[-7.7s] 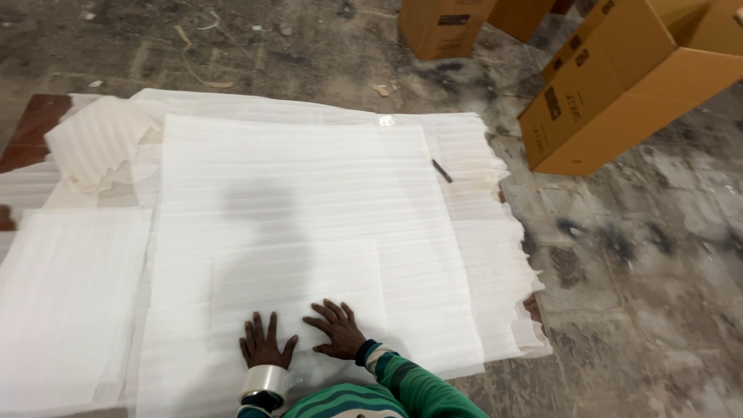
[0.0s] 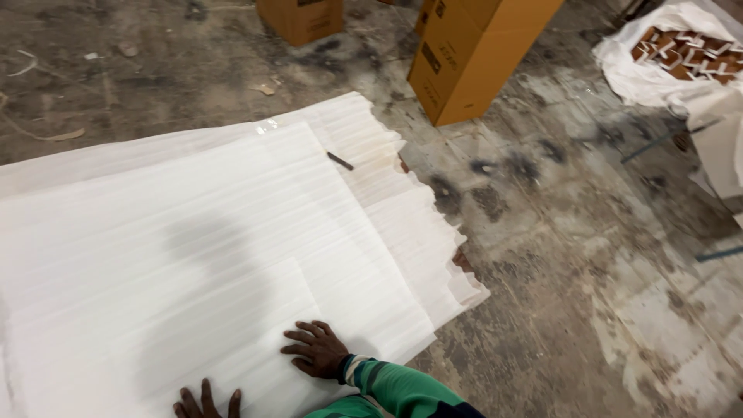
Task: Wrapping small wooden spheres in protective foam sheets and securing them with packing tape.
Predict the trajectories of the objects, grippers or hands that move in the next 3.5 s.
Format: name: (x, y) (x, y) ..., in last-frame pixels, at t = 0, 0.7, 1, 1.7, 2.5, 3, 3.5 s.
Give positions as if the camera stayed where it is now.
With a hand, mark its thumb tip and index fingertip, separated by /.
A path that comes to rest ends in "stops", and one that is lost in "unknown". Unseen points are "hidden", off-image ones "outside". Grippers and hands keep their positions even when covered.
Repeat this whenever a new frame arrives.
left hand: (239, 387)/(203, 374) (240, 387)/(203, 375) (242, 386)/(206, 374) (238, 390)/(203, 382) (234, 391)/(199, 382) (229, 390)/(193, 384) (227, 388)/(191, 383)

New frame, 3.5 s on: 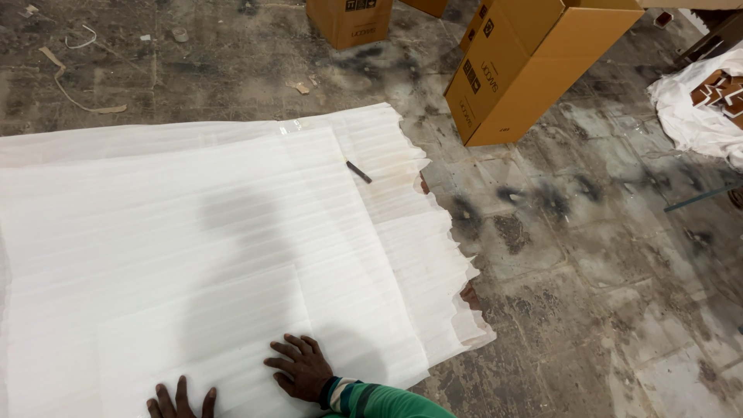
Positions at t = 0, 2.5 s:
left hand: (215, 387)/(180, 376) (239, 372)/(209, 356)

